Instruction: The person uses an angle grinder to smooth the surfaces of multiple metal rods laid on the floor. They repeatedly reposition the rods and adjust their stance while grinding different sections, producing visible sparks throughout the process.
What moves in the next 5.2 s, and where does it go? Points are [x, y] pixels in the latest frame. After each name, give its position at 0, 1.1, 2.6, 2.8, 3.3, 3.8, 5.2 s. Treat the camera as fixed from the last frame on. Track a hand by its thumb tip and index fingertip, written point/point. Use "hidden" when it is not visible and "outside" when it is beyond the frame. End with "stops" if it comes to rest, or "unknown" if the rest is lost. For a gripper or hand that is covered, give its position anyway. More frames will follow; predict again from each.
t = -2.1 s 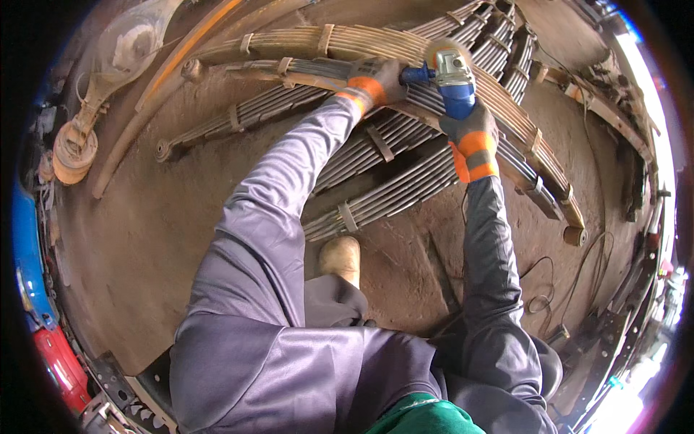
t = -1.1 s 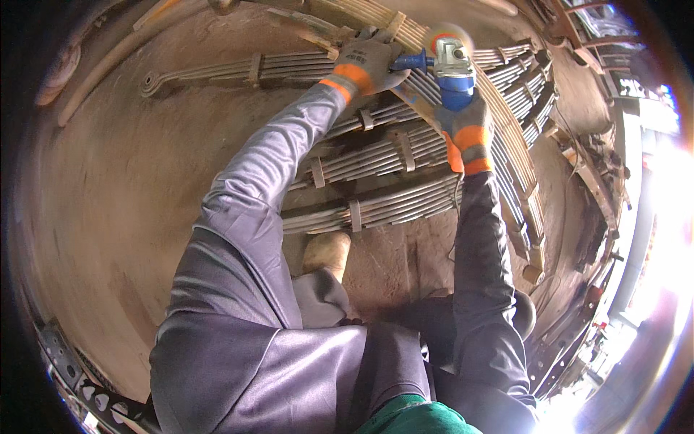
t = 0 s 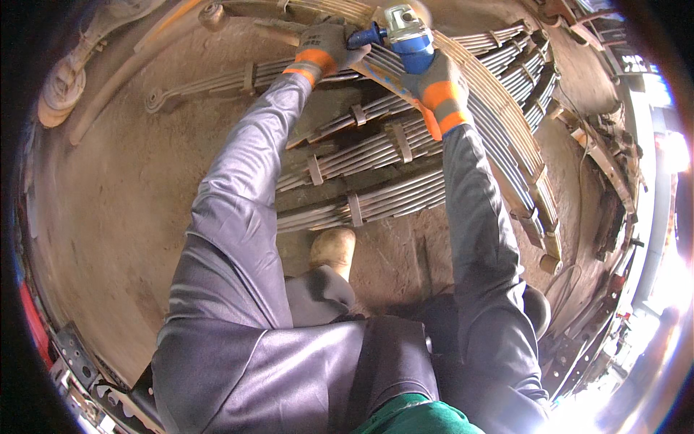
blue angle grinder with wire brush: [412, 46] [476, 90] [451, 63] [469, 82] [503, 122] [497, 104] [506, 121]
left hand: [370, 50]/[358, 38] [434, 81]/[421, 69] [411, 68]/[392, 53] [430, 84]/[410, 66] [466, 110]/[450, 100] [463, 104]/[451, 93] [477, 112]/[463, 97]
right hand: [410, 79]/[432, 66] [464, 116]/[478, 103] [444, 93]/[459, 86] [463, 110]/[474, 103] [497, 146]/[504, 138] [490, 128]/[496, 112] [493, 143]/[502, 133]

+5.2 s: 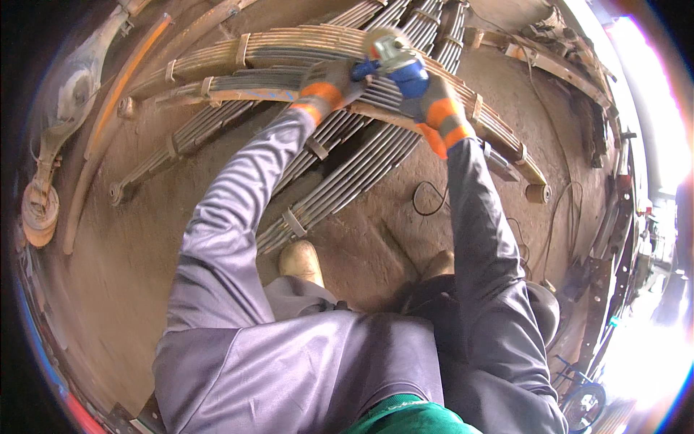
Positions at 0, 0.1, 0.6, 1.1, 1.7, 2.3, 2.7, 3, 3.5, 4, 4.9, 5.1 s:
blue angle grinder with wire brush: [406, 71] [424, 77] [424, 75] [368, 70] [453, 96] [388, 88] [439, 105] [450, 106] [479, 134] [418, 94] [407, 102] [410, 102]
left hand: [371, 78]/[354, 71] [389, 81]/[375, 74] [388, 83]/[378, 74] [341, 72]/[337, 61] [413, 87]/[404, 79] [351, 84]/[350, 75] [397, 91]/[395, 85] [406, 86]/[401, 84] [437, 105]/[442, 92] [399, 51]/[400, 51] [430, 49]/[425, 47] [430, 50]/[430, 48]
right hand: [402, 98]/[410, 84] [417, 103]/[424, 93] [420, 112]/[429, 104] [375, 106]/[394, 91] [439, 120]/[449, 109] [387, 122]/[410, 105] [420, 133]/[439, 118] [434, 136]/[451, 122] [457, 150]/[475, 142] [390, 108]/[398, 105] [370, 89]/[380, 92] [376, 88]/[385, 93]

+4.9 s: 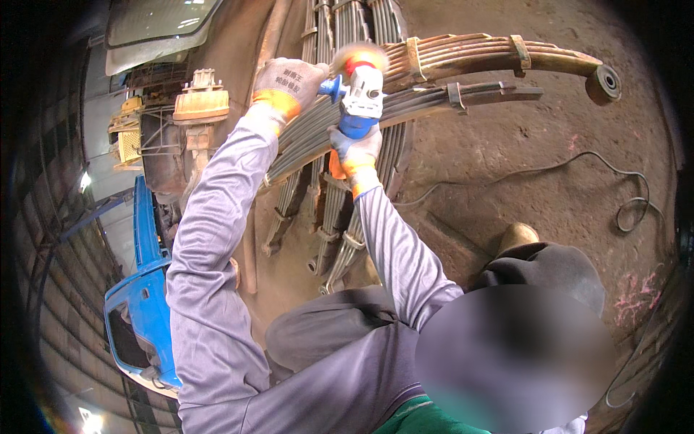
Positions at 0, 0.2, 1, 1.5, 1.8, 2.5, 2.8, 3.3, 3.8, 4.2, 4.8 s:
blue angle grinder with wire brush: [360, 112] [361, 110] [373, 104] [369, 107] [368, 111] [362, 114] [352, 114] [361, 102] [367, 103] [356, 108] [329, 123]
left hand: [311, 77]/[311, 77] [312, 77]/[313, 73] [324, 65]/[325, 64] [330, 68]/[327, 68] [334, 74]/[329, 74] [325, 80]/[321, 78] [315, 78]/[310, 79] [327, 62]/[323, 60] [338, 60]/[332, 56] [323, 68]/[318, 66] [293, 96]/[289, 94]
right hand: [328, 129]/[351, 114] [329, 126]/[353, 111] [340, 118]/[361, 108] [329, 120]/[344, 112] [327, 123]/[341, 115] [324, 129]/[338, 121] [318, 125]/[335, 119] [319, 109]/[338, 105] [326, 110]/[348, 101] [319, 116]/[336, 111] [297, 138]/[313, 130]

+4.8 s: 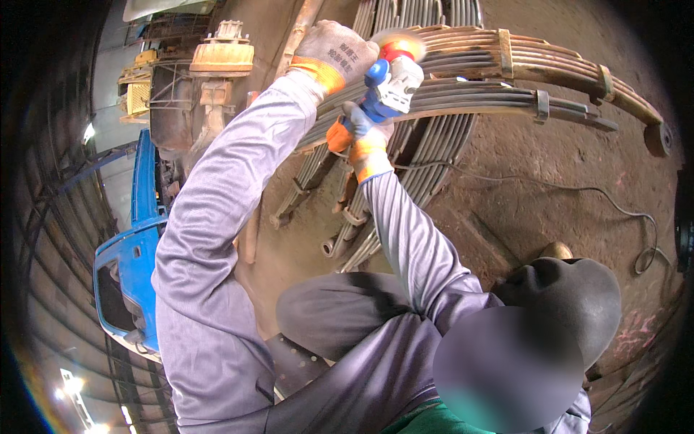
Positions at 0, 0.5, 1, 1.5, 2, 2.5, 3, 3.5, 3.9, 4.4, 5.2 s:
blue angle grinder with wire brush: [387, 95] [360, 106] [353, 110] [350, 109] [381, 93] [394, 89] [409, 84] [430, 77] [441, 74] [452, 71] [466, 62]
left hand: [355, 54]/[351, 51] [327, 70]/[322, 68] [314, 75]/[312, 73] [310, 77]/[307, 75] [348, 50]/[343, 47] [359, 44]/[356, 41] [374, 33]/[371, 31] [405, 21]/[394, 19] [415, 16]/[408, 15] [427, 12]/[419, 9] [406, 29]/[411, 24]
right hand: [343, 104]/[361, 100] [322, 116]/[343, 108] [315, 120]/[336, 111] [315, 122]/[334, 112] [342, 102]/[360, 96] [353, 98]/[372, 91] [366, 91]/[385, 85] [383, 82]/[403, 78] [393, 78]/[414, 73] [400, 74]/[423, 72] [439, 94]/[459, 91]

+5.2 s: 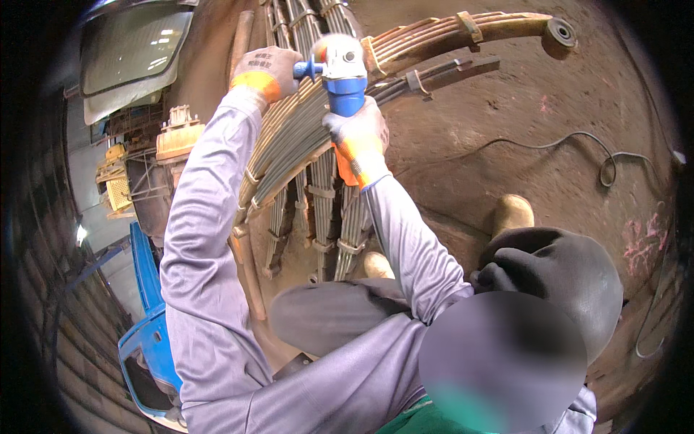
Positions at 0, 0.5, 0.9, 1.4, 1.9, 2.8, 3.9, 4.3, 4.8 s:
blue angle grinder with wire brush: [345, 82] [339, 82] [340, 84] [339, 79] [339, 78] [327, 75] [337, 78] [343, 71] [340, 63]
left hand: [289, 81]/[293, 73] [291, 99]/[295, 92] [302, 107]/[302, 100] [308, 103]/[302, 99] [309, 108]/[306, 103] [302, 101]/[294, 100] [287, 83]/[289, 75] [287, 63]/[292, 59] [288, 53]/[290, 50]
right hand: [331, 120]/[352, 108] [344, 123]/[368, 102] [350, 127]/[372, 102] [352, 117]/[370, 94] [356, 116]/[371, 94] [340, 102]/[358, 84] [327, 113]/[354, 99] [322, 102]/[354, 92] [324, 92]/[351, 82]

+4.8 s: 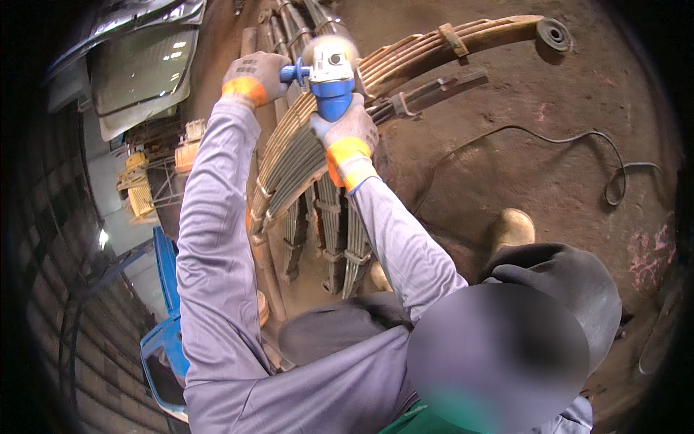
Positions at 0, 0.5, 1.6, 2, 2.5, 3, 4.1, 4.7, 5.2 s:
blue angle grinder with wire brush: [332, 86] [344, 69] [330, 113] [356, 127] [364, 141] [368, 140] [318, 107] [327, 122] [334, 113]
left hand: [281, 79]/[284, 75] [289, 63]/[291, 56] [279, 107]/[283, 96] [297, 121]/[293, 112] [304, 137]/[305, 134] [319, 133]/[318, 133] [268, 112]/[272, 102] [279, 100]/[278, 96] [290, 85]/[285, 87]
right hand: [317, 117]/[345, 103] [323, 100]/[353, 88] [312, 140]/[342, 125] [330, 148]/[356, 132] [334, 157]/[348, 142] [338, 156]/[349, 145] [312, 138]/[327, 127] [297, 142]/[317, 122] [301, 130]/[318, 118]

